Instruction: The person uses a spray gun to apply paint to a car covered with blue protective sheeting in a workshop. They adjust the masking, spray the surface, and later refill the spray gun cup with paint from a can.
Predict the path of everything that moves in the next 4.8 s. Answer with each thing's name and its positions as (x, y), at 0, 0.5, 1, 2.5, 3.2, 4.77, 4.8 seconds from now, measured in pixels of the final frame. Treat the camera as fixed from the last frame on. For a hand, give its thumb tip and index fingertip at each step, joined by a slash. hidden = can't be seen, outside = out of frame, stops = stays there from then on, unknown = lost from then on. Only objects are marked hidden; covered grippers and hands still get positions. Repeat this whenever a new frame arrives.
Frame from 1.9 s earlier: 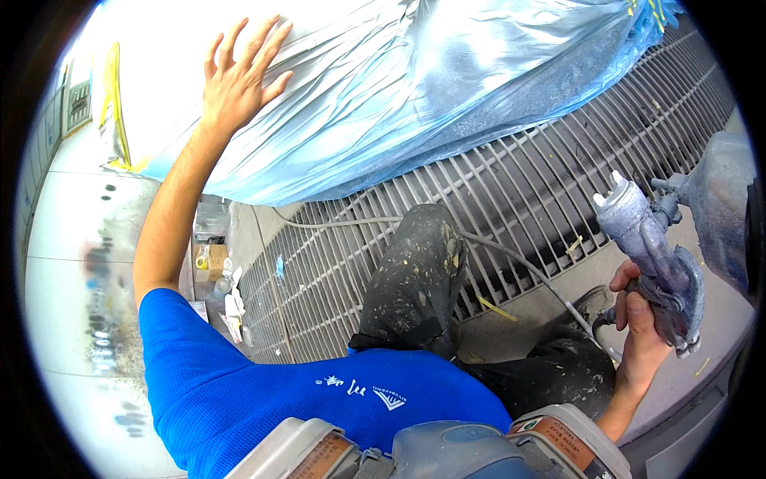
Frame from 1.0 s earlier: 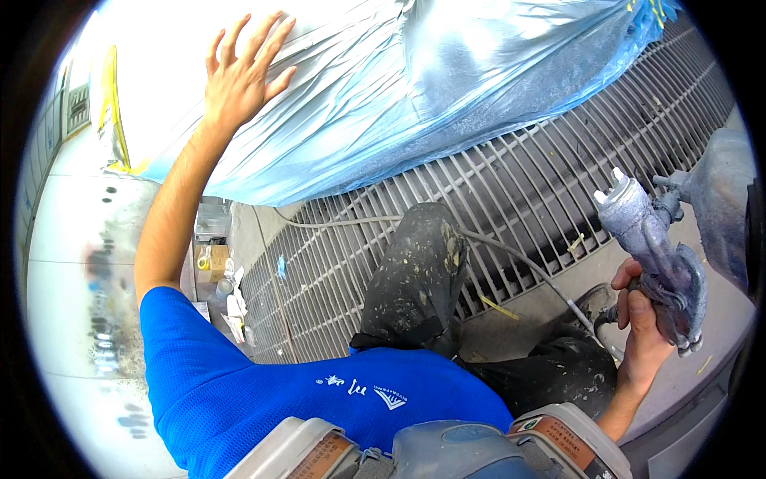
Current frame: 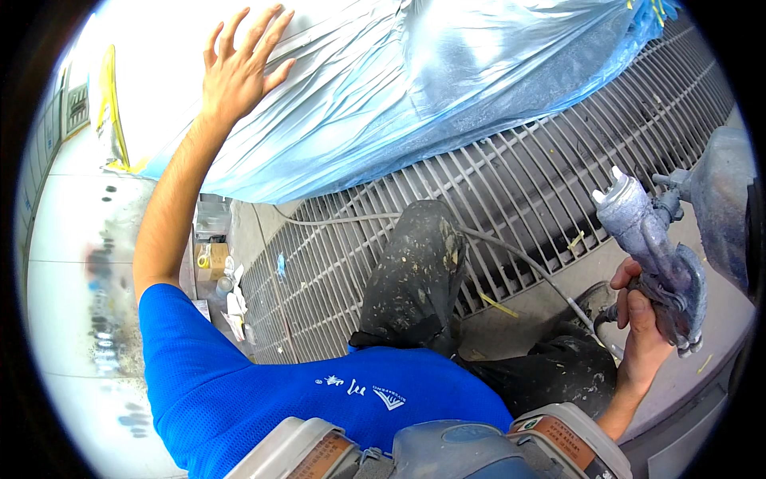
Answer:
metal spray gun with paint cup: (659, 239) (659, 240) (658, 241) hidden hidden (420, 118) (413, 121)
gray air hose: (512, 249) (512, 249) (512, 249) (529, 447) outside (426, 462) (426, 464)

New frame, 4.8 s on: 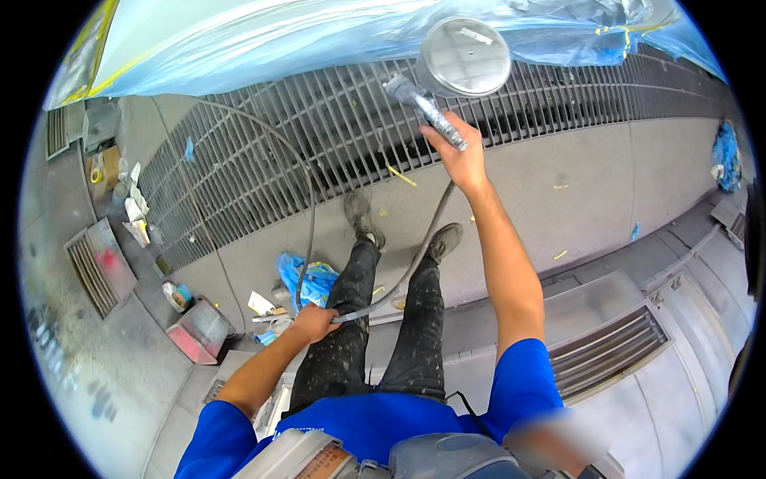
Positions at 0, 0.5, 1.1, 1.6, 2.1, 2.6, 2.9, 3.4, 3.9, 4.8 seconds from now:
metal spray gun with paint cup: (436, 96) (585, 90) (454, 67) (662, 95) (390, 106) (698, 102) (645, 67) (432, 51) (716, 105) (477, 28)
gray air hose: (383, 298) (384, 273) (407, 293) (441, 251) (418, 304) (472, 258) (443, 264) (439, 294) (510, 250) (461, 296)
left hand: (341, 325)/(335, 319) (348, 317)/(340, 312) (351, 320)/(345, 312) (389, 308)/(382, 301) (371, 333)/(362, 325) (420, 301)/(410, 296) (394, 314)/(383, 309) (386, 330)/(375, 324) (454, 298)/(442, 291) (398, 337)/(386, 331)
right hand: (430, 126)/(436, 116) (546, 89)/(544, 93) (460, 116)/(469, 105) (632, 91)/(625, 93) (437, 140)/(445, 121) (675, 99)/(670, 105) (618, 72)/(613, 74) (462, 105)/(468, 92) (697, 102)/(691, 109) (514, 101)/(517, 86)

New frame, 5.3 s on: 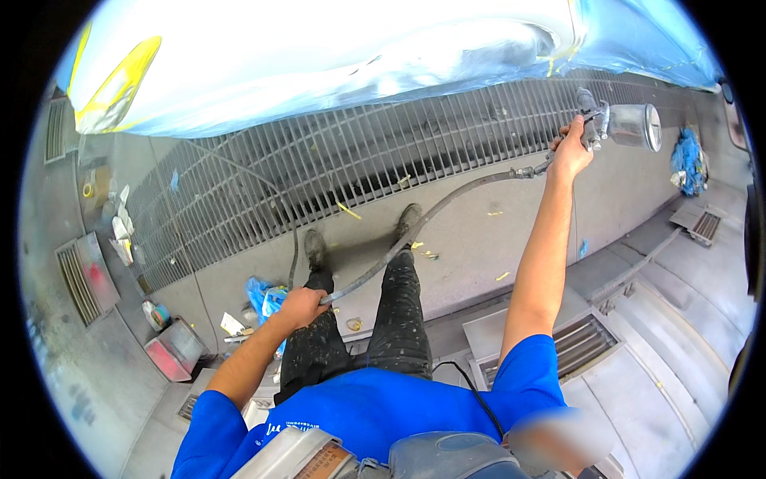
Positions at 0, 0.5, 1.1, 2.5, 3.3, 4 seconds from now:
metal spray gun with paint cup: (601, 120) (295, 105) (381, 75) (354, 176) (399, 196) (412, 194)
gray air hose: (383, 262) (309, 304) (317, 304) (324, 314) (346, 295) (342, 306)
left hand: (327, 307)/(322, 302) (267, 330)/(263, 324) (272, 330)/(268, 325) (287, 333)/(287, 323) (300, 327)/(300, 321) (297, 330)/(299, 323)
right hand: (575, 118)/(568, 126) (282, 152)/(293, 147) (350, 115)/(354, 119) (353, 197)/(356, 193) (392, 214)/(399, 205) (398, 217)/(405, 209)

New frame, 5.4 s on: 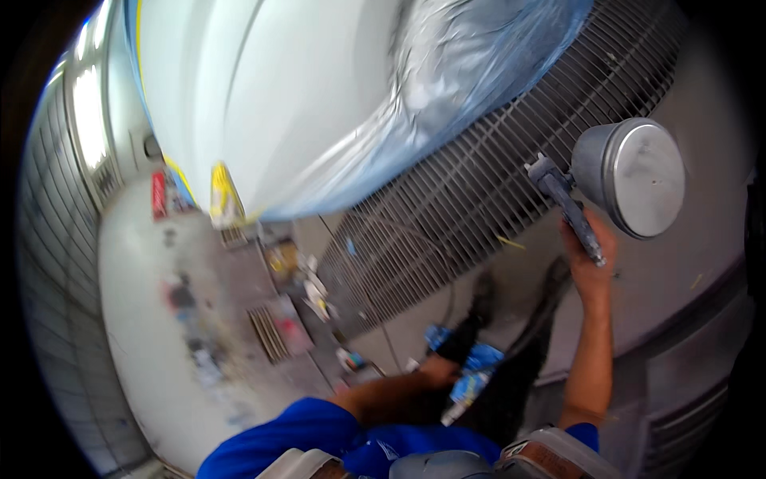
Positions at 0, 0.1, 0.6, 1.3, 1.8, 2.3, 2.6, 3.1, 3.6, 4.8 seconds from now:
metal spray gun with paint cup: (571, 194) (551, 215) (393, 301) (279, 323) (219, 280) (203, 248) (197, 238) (221, 301) (281, 378) (226, 324)
gray air hose: (503, 357) (505, 365) (426, 397) (335, 381) (305, 318) (258, 302) (258, 228) (291, 306) (319, 346) (289, 305)
left hand: (458, 381)/(453, 375) (453, 381)/(449, 375) (390, 399)/(391, 394) (303, 379)/(302, 378) (281, 366)/(282, 368) (255, 308)/(256, 308) (251, 295)/(252, 295) (248, 286)/(250, 284) (261, 317)/(261, 314) (267, 296)/(268, 297)
right hand: (560, 232)/(566, 215) (542, 246)/(549, 234) (391, 323)/(398, 320) (282, 332)/(288, 335) (223, 289)/(218, 280) (207, 253)/(203, 246) (201, 246)/(197, 239) (223, 302)/(226, 301) (276, 373)/(282, 372) (230, 322)/(235, 324)

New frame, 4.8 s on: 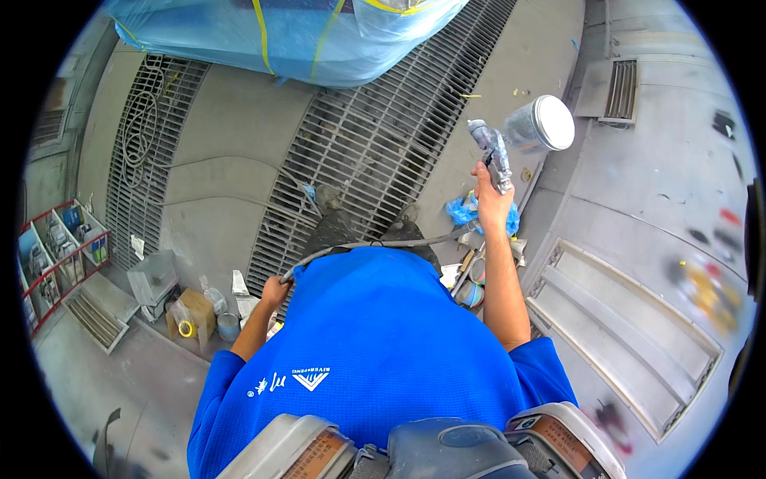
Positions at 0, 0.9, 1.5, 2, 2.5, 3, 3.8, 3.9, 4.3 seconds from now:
metal spray gun with paint cup: (503, 146) (544, 103) (558, 90) (531, 56) (505, 83) (500, 87) (309, 58) (270, 66) (136, 62)
gray air hose: (353, 245) (418, 200) (460, 197) (453, 176) (449, 183) (449, 179) (365, 193) (352, 187) (254, 142)
left hand: (291, 279)/(287, 286) (362, 245)/(357, 250) (416, 252)/(412, 256) (453, 218)/(444, 226) (454, 202)/(445, 210) (455, 193)/(446, 204) (314, 311)/(307, 308) (306, 310)/(300, 307) (232, 275)/(232, 279)
right hand: (480, 165)/(477, 173) (536, 123)/(533, 124) (556, 106)/(552, 108) (527, 66)/(523, 66) (506, 92)/(503, 89) (501, 95)/(499, 90) (304, 93)/(306, 99) (268, 100)/(272, 106) (137, 84)/(141, 86)

